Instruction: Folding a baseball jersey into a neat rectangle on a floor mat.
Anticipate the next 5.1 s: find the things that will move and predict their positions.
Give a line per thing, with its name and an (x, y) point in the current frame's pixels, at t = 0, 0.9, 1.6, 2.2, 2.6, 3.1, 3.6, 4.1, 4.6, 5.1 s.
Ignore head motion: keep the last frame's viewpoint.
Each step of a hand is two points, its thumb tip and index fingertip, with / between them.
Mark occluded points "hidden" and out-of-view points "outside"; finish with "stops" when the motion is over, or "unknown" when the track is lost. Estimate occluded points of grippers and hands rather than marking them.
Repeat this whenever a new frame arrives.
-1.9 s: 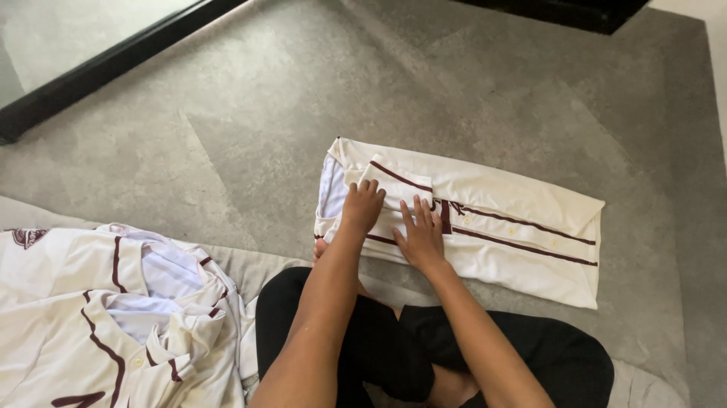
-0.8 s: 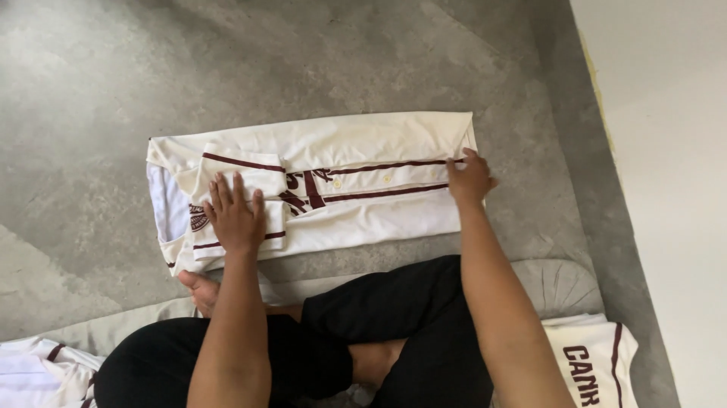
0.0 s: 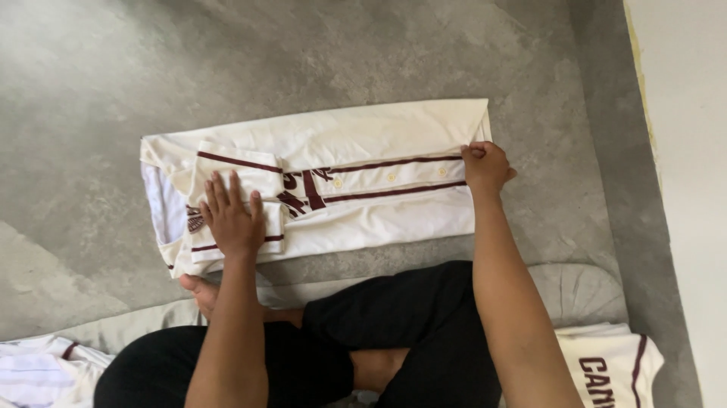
white baseball jersey with maroon trim: (323, 186) (309, 187) (312, 189) (313, 192) (312, 196) (313, 195) (312, 195) (305, 197) (301, 197) (297, 190)
left hand: (257, 193)/(233, 173) (327, 225)/(315, 194) (325, 221)/(316, 210) (316, 212)/(303, 184) (309, 212)/(294, 184) (312, 213)/(293, 186) (310, 214)/(292, 187) (302, 216)/(284, 188) (297, 217)/(280, 189) (333, 207)/(313, 178)
right hand: (464, 150)/(471, 149) (449, 202)/(449, 188) (455, 192)/(458, 185) (407, 185)/(414, 160) (389, 186)/(406, 156) (388, 187)/(408, 153) (386, 190)/(406, 158) (378, 194)/(398, 160) (393, 187)/(413, 156) (450, 157)/(480, 146)

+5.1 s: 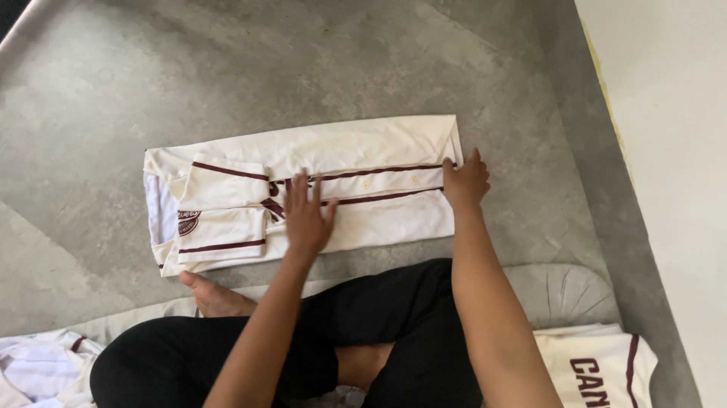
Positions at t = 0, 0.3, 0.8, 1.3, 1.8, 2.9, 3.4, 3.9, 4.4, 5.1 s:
left hand: (336, 201)/(320, 175) (424, 193)/(415, 165) (432, 186)/(419, 159) (434, 186)/(422, 159) (434, 186)/(423, 161) (443, 156)/(433, 146) (441, 153)/(432, 146) (438, 152)/(429, 145) (402, 155)/(419, 151) (352, 169)/(371, 163)
right hand: (446, 161)/(474, 151) (456, 171)/(470, 167) (445, 169)/(458, 166) (432, 164)/(457, 160) (435, 176)/(444, 170) (452, 149)/(445, 161) (458, 180)/(447, 169) (435, 162)/(431, 161) (405, 165)/(404, 159) (376, 174)/(376, 160)

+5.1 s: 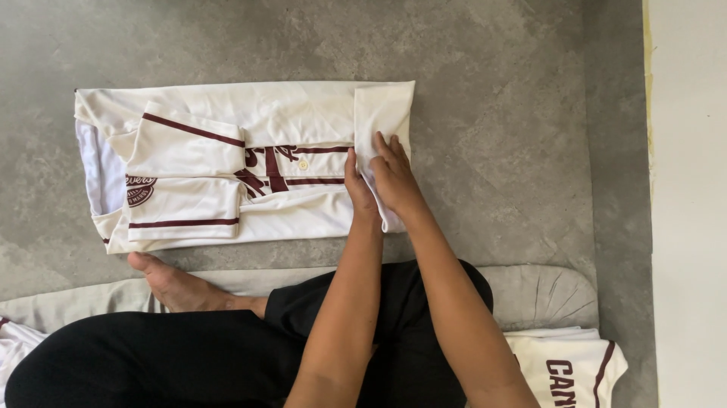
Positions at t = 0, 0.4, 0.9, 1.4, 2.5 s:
white baseball jersey with maroon trim: (279, 167) (277, 162) (276, 155) (279, 150) (276, 161)
left hand: (346, 145)/(369, 139) (350, 137)/(332, 125) (365, 88)/(358, 91) (363, 112)/(356, 111) (375, 218)/(367, 222)
right hand: (377, 158)/(376, 137) (411, 139)/(411, 122) (417, 82)/(419, 71) (423, 97)/(439, 89) (417, 161)/(428, 144)

